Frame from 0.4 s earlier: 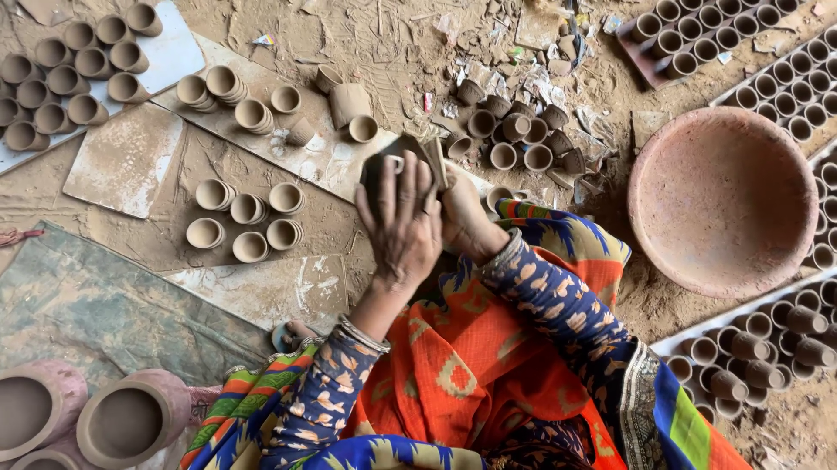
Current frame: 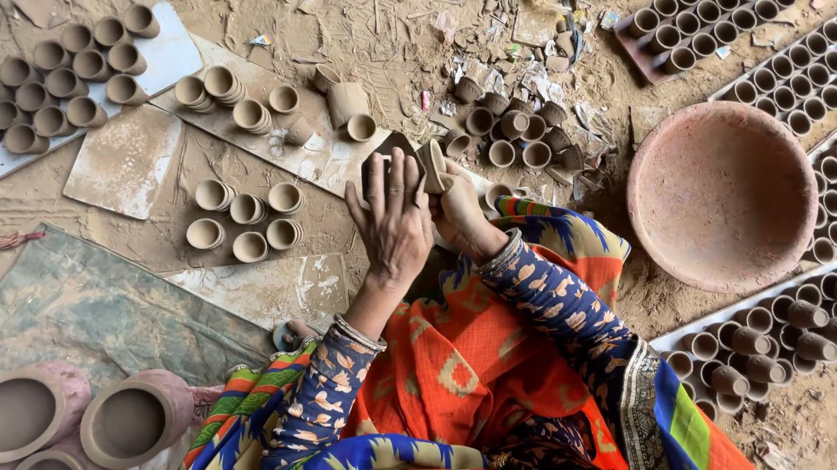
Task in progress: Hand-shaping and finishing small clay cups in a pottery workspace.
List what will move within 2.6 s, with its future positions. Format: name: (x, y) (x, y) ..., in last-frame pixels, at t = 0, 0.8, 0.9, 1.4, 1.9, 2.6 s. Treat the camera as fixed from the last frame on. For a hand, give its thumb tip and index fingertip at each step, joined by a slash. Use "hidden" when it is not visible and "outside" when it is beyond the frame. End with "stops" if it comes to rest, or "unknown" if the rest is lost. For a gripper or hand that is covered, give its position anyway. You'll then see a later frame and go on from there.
small clay cup: (434, 167) (432, 165) (438, 157) (437, 169) (407, 207) (386, 192)
dark piece of sandpaper: (390, 159) (392, 156) (397, 168) (347, 150) (352, 176) (358, 204)
left hand: (423, 194)/(410, 157) (422, 192)/(409, 157) (432, 200)/(420, 166) (354, 169)/(358, 134) (394, 184)/(381, 141) (322, 171)/(352, 140)
right hand: (429, 173)/(422, 165) (429, 168)/(421, 163) (434, 165)/(423, 162) (435, 162)/(409, 169) (411, 203)/(393, 184) (410, 177)/(397, 163)

